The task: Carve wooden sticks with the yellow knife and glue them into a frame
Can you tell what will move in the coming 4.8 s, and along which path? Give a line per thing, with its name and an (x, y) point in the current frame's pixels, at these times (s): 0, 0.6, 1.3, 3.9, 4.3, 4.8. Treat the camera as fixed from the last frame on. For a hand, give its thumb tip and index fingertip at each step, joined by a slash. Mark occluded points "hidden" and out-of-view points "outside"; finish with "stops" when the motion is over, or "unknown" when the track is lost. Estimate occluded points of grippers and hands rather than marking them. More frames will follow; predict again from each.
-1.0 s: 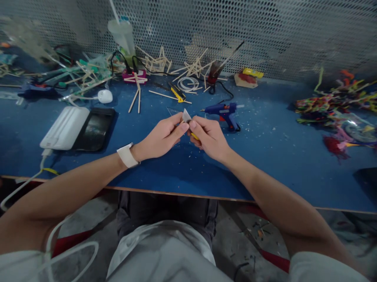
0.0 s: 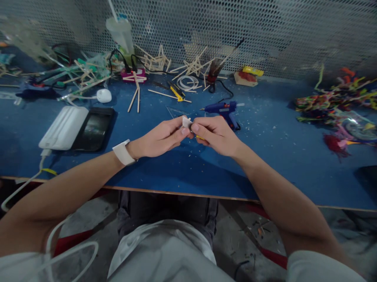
yellow utility knife: (196, 134) (194, 130) (192, 131) hidden (193, 117) (195, 122)
thin wooden stick: (181, 127) hidden hidden (172, 104) (177, 110) (179, 117)
left hand: (192, 129)/(186, 136) (191, 119)/(180, 134) (192, 127)/(177, 137) (177, 106)/(176, 118) (181, 110)/(181, 121) (183, 118)/(178, 127)
right hand: (191, 127)/(195, 140) (189, 118)/(192, 135) (186, 127)/(193, 140) unknown

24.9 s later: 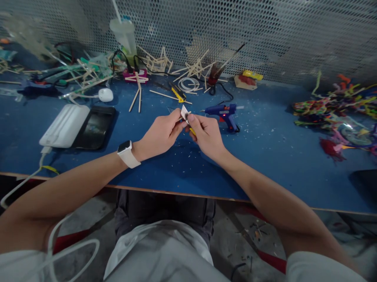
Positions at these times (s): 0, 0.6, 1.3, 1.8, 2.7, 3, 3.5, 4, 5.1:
left hand: (185, 123)/(183, 126) (188, 121)/(183, 126) (188, 118)/(180, 124) (183, 114)/(178, 125) (186, 121)/(181, 125) (186, 121)/(180, 125) (188, 119)/(178, 128) (185, 121)/(183, 125) (190, 121)/(184, 126)
right hand: (189, 111)/(187, 133) (191, 111)/(188, 132) (185, 116)/(185, 136) (187, 112)/(186, 134) (189, 110)/(187, 133) (190, 110)/(187, 133) (194, 106)/(189, 130) (188, 111)/(188, 134) (186, 114)/(192, 135)

